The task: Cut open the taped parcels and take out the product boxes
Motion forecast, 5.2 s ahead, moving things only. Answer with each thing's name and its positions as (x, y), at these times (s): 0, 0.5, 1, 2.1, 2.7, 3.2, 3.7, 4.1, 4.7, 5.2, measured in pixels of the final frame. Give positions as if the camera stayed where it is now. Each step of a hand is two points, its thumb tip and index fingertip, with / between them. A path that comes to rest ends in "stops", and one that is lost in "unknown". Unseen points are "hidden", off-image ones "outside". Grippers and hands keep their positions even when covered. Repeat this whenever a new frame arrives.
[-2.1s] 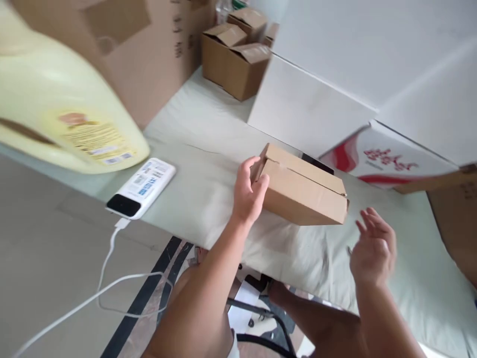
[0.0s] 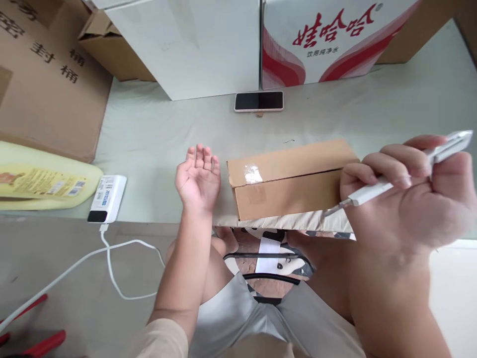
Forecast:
brown cardboard parcel with a short tape patch: (292, 180) (292, 180) (292, 180) (292, 180) (291, 181) (282, 185) (285, 185) stops
white utility knife: (402, 173) (382, 175) (389, 170) (409, 174) (385, 202) (261, 177) (277, 176) (283, 175) (295, 174) (314, 176)
left hand: (188, 156)/(193, 152) (200, 159)/(188, 154) (195, 159)/(186, 157) (195, 183)/(207, 171) (250, 196)/(248, 163) (246, 202)/(247, 179) stops
right hand: (462, 137)/(434, 147) (452, 133)/(421, 144) (455, 130)/(413, 145) outside/(429, 156) unknown

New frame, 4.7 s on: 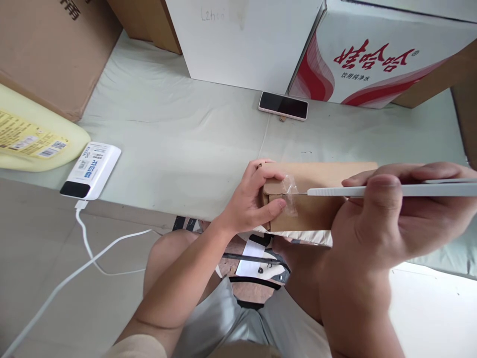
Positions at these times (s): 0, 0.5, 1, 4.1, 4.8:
brown cardboard parcel with a short tape patch: (319, 195) (325, 195) (325, 195) hidden (356, 272)
white utility knife: (388, 190) (411, 196) (403, 195) (351, 177) (351, 177)
left hand: (288, 207)/(283, 181) (288, 205)/(284, 181) (287, 201)/(283, 180) (347, 261)/(307, 293) (326, 254)/(293, 275)
right hand: (394, 169)/(412, 180) (393, 175)/(414, 190) (362, 178)/(402, 194) unknown

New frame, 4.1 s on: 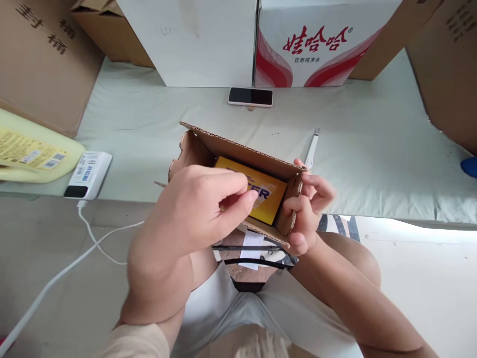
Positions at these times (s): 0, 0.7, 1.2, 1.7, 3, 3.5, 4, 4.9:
brown cardboard parcel with a short tape patch: hidden (229, 187) (231, 176) (240, 167) (220, 165) (224, 131) (142, 109) (142, 109)
yellow WATER product box: (252, 191) (252, 191) (243, 187) (269, 180) (243, 151) hidden hidden (279, 134)
left hand: (253, 189)/(222, 214) (254, 196)/(228, 215) (239, 178)/(218, 184) (260, 163)/(246, 172) (251, 161)/(218, 102) unknown

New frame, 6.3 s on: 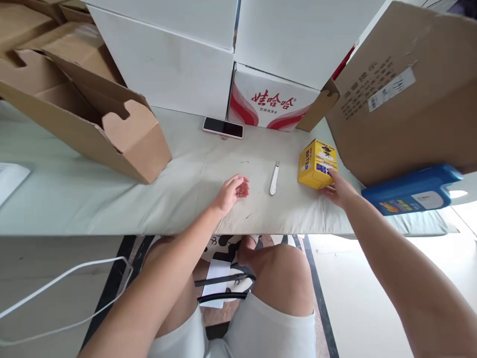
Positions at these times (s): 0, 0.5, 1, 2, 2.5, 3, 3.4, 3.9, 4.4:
brown cardboard parcel with a short tape patch: (97, 119) (97, 119) (97, 119) (107, 117) (288, 115) (317, 149) (317, 134) (312, 122) (317, 123)
yellow WATER product box: (317, 165) (312, 143) (303, 129) (285, 125) (285, 125) (285, 125) (285, 125) hidden hidden
left hand: (246, 179)/(247, 183) (250, 182)/(254, 192) (238, 170)/(239, 182) (217, 192)/(212, 193) (217, 206)/(217, 207) (233, 200)/(235, 203) (234, 196)/(236, 201) (235, 190)/(237, 196) (232, 188)/(233, 192)
right hand: (328, 169)/(328, 175) (318, 142)/(316, 157) (310, 122)/(305, 135) (145, 170)/(137, 157) (281, 170)/(295, 152) (327, 172)/(344, 150) (323, 152)/(345, 128) (316, 131)/(330, 110) (272, 147)/(288, 123)

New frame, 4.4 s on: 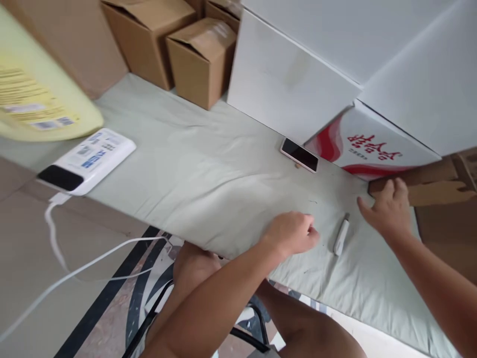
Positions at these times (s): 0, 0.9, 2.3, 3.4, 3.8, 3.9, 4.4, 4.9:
white utility knife: (341, 235) (341, 235) (341, 235) (341, 235) (341, 235) (341, 235) (342, 226) (443, 275)
brown cardboard parcel with a fully taped seam: (203, 60) (206, 66) (295, 197) (300, 227) (299, 234) (297, 232) (296, 233) (317, 264)
left hand: (308, 232)/(306, 237) (269, 219)/(254, 222) (287, 186)/(285, 162) (286, 234)/(275, 200) (287, 246)/(271, 208) (287, 246)/(269, 206) (290, 247)/(278, 212) (294, 276)/(280, 233)
right hand: (356, 196)/(387, 177) (184, 80)/(191, 57) (367, 238)/(351, 210) (366, 259)/(353, 236) (364, 266)/(350, 242) (366, 266)/(348, 241) (332, 240)/(330, 231) (469, 285)/(450, 256)

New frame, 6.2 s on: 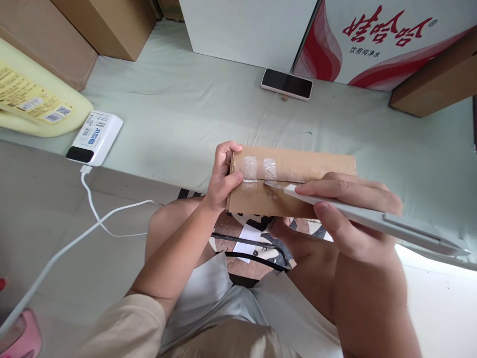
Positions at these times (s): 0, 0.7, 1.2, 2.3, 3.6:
white utility knife: (365, 217) (348, 219) (370, 226) (431, 214) (375, 149)
brown cardboard parcel with a fully taped seam: (292, 183) (291, 182) (292, 182) (293, 182) (306, 178)
left hand: (243, 178)/(239, 151) (243, 177)/(239, 151) (244, 176)/(239, 151) (240, 170)/(238, 149) (234, 152)/(227, 169)
right hand: (312, 203)/(295, 202) (291, 200)/(281, 195) (311, 200)/(298, 193) (344, 188)/(327, 181) (406, 193)/(361, 184)

